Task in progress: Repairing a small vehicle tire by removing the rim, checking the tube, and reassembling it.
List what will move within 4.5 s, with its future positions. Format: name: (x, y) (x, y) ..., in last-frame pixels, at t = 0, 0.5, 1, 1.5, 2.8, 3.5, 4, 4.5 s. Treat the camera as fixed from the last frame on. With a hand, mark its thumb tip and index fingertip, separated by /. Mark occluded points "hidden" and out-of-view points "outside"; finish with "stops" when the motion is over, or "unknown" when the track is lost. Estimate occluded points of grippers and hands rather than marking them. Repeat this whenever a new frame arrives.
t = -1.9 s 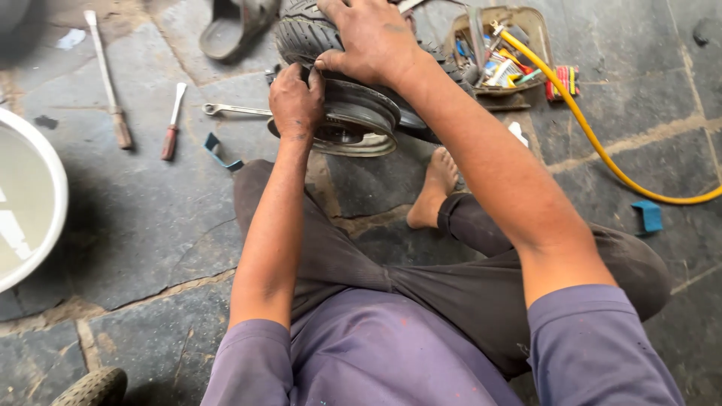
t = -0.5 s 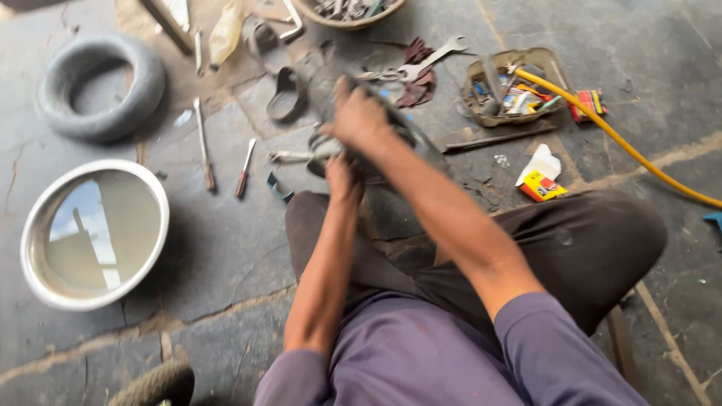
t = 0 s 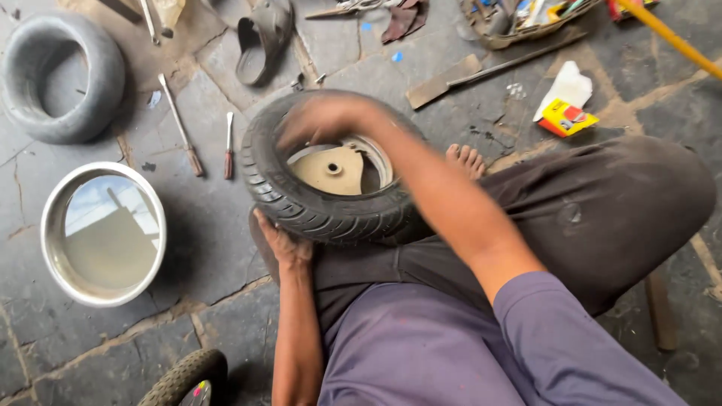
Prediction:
black scooter tire with beige rim: (336, 167) (346, 149) (345, 151) (340, 139) (351, 126) (349, 129) (359, 129) (361, 114)
left hand: (257, 216)/(278, 195) (272, 191)/(304, 177) (276, 183)/(285, 179) (290, 140)/(252, 153) (293, 132)/(261, 139) (299, 129)/(266, 137) (309, 128)/(269, 134) (309, 118)/(268, 119)
right hand: (308, 153)/(289, 132) (396, 116)/(418, 96) (391, 115)/(422, 99) (384, 118)/(423, 90) (336, 145)/(350, 110) (465, 85)/(483, 84) outside outside

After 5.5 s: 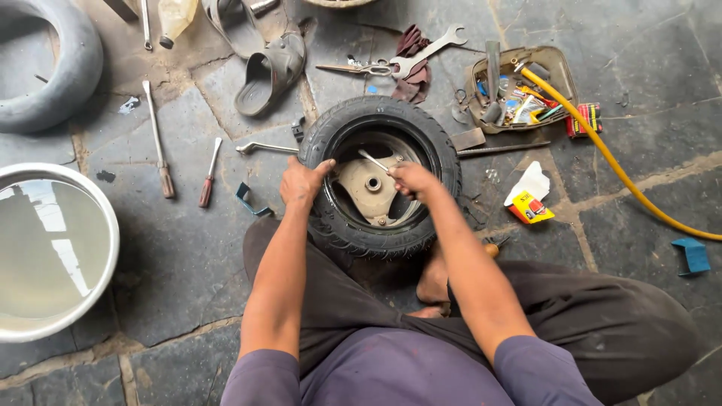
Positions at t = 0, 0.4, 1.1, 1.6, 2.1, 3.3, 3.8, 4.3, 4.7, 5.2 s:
black scooter tire with beige rim: (379, 177) (383, 178) (388, 175) (383, 167) (381, 162) (372, 166) (373, 171) (379, 193) (394, 182) (403, 165)
flat screwdriver with dark red handle: (384, 168) (376, 165) (340, 164) (466, 102) (463, 106) (462, 147) (469, 149) (476, 151) (483, 153) (491, 144)
left hand: (333, 162)/(295, 161) (338, 162)/(299, 159) (340, 166)/(299, 156) (341, 167)/(299, 155) (339, 163)/(298, 150) (341, 186)/(331, 164) (338, 202)/(335, 182) (339, 182)/(318, 168) (341, 156)/(313, 159) (346, 150)/(319, 147)
right hand: (389, 170)/(389, 173) (378, 168)/(375, 166) (343, 146)/(342, 150) (445, 121)/(451, 116) (431, 125)/(453, 113) (440, 153)/(448, 150) unknown

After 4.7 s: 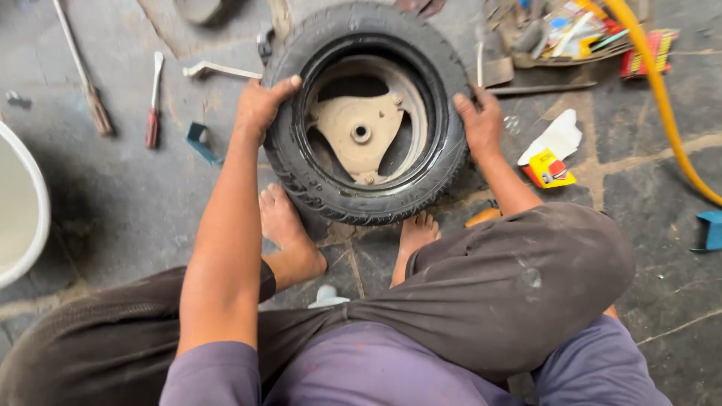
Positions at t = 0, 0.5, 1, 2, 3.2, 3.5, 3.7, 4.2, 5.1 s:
black scooter tire with beige rim: (367, 113) (378, 92) (363, 101) (351, 100) (362, 113) (364, 121) (361, 124) (361, 116) (363, 96)
flat screwdriver with dark red handle: (479, 79) (491, 69) (471, 69) (343, 136) (341, 137) (341, 139) (338, 137) (339, 145) (297, 131)
left hand: (297, 79)/(268, 78) (305, 71)/(276, 61) (299, 73)/(264, 73) (298, 90)/(266, 95) (306, 95)/(275, 103) (305, 103)/(277, 109) (301, 105)/(276, 117) (299, 101)/(272, 111) (286, 90)/(277, 101)
right hand: (459, 97)/(472, 86) (471, 103)/(495, 88) (454, 119)/(472, 89) (344, 135)/(347, 141) (343, 138)/(343, 137) (343, 138)/(343, 139) (340, 137)/(340, 139) (329, 136)/(327, 139) (292, 118)/(302, 112)

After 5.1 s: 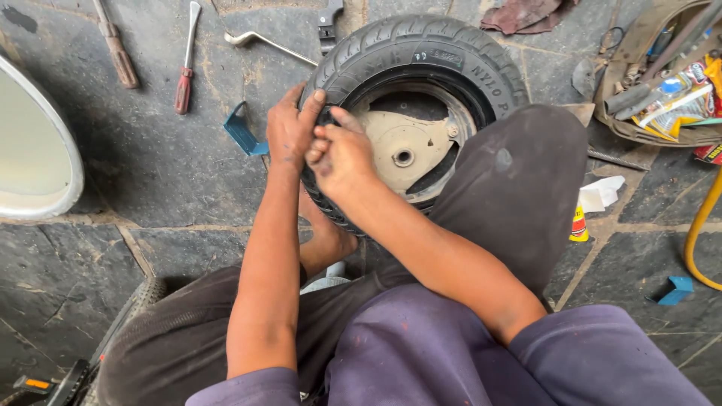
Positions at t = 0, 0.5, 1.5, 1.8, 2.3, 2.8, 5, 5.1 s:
black scooter tire with beige rim: (412, 126) (415, 127) (385, 96) (383, 74) (363, 124) (369, 119) hidden (398, 134)
flat screwdriver with dark red handle: (324, 141) (328, 150) hidden hidden hidden hidden (354, 138) (354, 140)
left hand: (324, 97)/(305, 86) (332, 89)/(307, 88) (320, 25)/(289, 24) (316, 15)/(289, 42) (329, 46)/(289, 50) (322, 49)/(283, 46) unknown
right hand: (323, 130)/(334, 110) (333, 145)/(336, 117) (567, 120)/(560, 111) (611, 117)/(602, 105) (592, 127)/(584, 111) (554, 138)/(549, 122) (354, 143)/(347, 145) (352, 143)/(345, 144)

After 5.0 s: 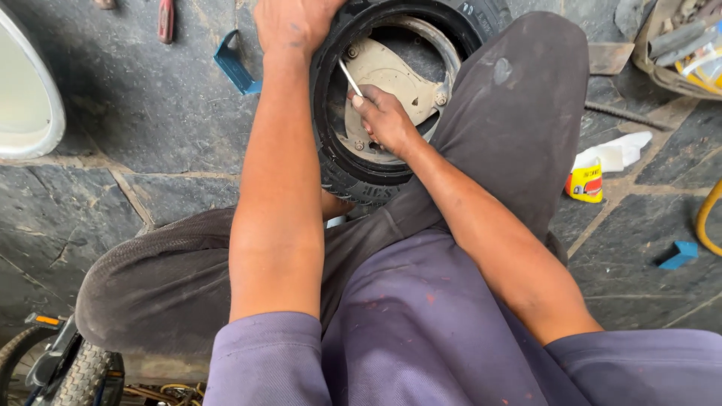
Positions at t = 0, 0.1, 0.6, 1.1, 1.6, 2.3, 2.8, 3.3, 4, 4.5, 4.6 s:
black scooter tire with beige rim: hidden (408, 91) (409, 78) (411, 68) (423, 82) (407, 101) (410, 99) (410, 99) (410, 103) stops
flat screwdriver with dark red handle: (358, 92) (358, 94) (343, 114) (311, 103) (323, 98) (372, 122) (370, 129) (369, 125) (370, 133) stops
right hand: (357, 99)/(350, 100) (354, 99)/(347, 98) (339, 98)/(327, 107) (316, 72)/(309, 82) (307, 81)/(307, 89) (361, 134)/(367, 136) (376, 138)/(379, 139) (372, 131)/(370, 141) (374, 140)/(377, 149) (375, 140)/(372, 146) (372, 140)/(369, 144)

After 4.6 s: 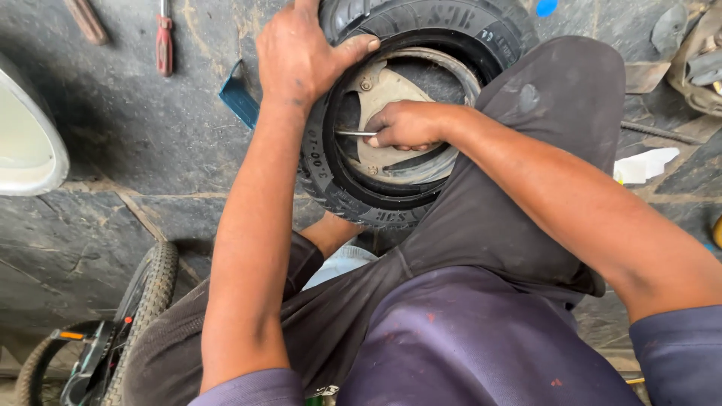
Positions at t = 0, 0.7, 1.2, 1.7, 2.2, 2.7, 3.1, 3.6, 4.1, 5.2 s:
black scooter tire with beige rim: (415, 111) (415, 109) (419, 111) (402, 109) (413, 105) (419, 104) (407, 97) (402, 91) (414, 120) (410, 105)
flat screwdriver with dark red handle: (368, 134) (365, 136) (354, 155) (360, 150) (371, 154) (367, 158) (362, 172) (367, 180) (370, 170) (369, 187)
left hand: (374, 41)/(321, 0) (373, 45)/outside (375, 44)/(313, 4) (368, 45)/(309, 0) (380, 64)/(317, 6) (356, 105)/(277, 67) (351, 104)/(280, 70) (348, 104)/(284, 71) (347, 111)/(286, 72) (351, 104)/(293, 63)
right hand: (372, 143)/(369, 145) (373, 142)/(368, 144) (352, 162)/(363, 170) (363, 151)/(363, 165) (359, 152)/(359, 166) (365, 156)/(365, 169) (358, 165)/(359, 181) (360, 168)/(360, 182) (368, 173)/(374, 181) (358, 179)/(359, 184)

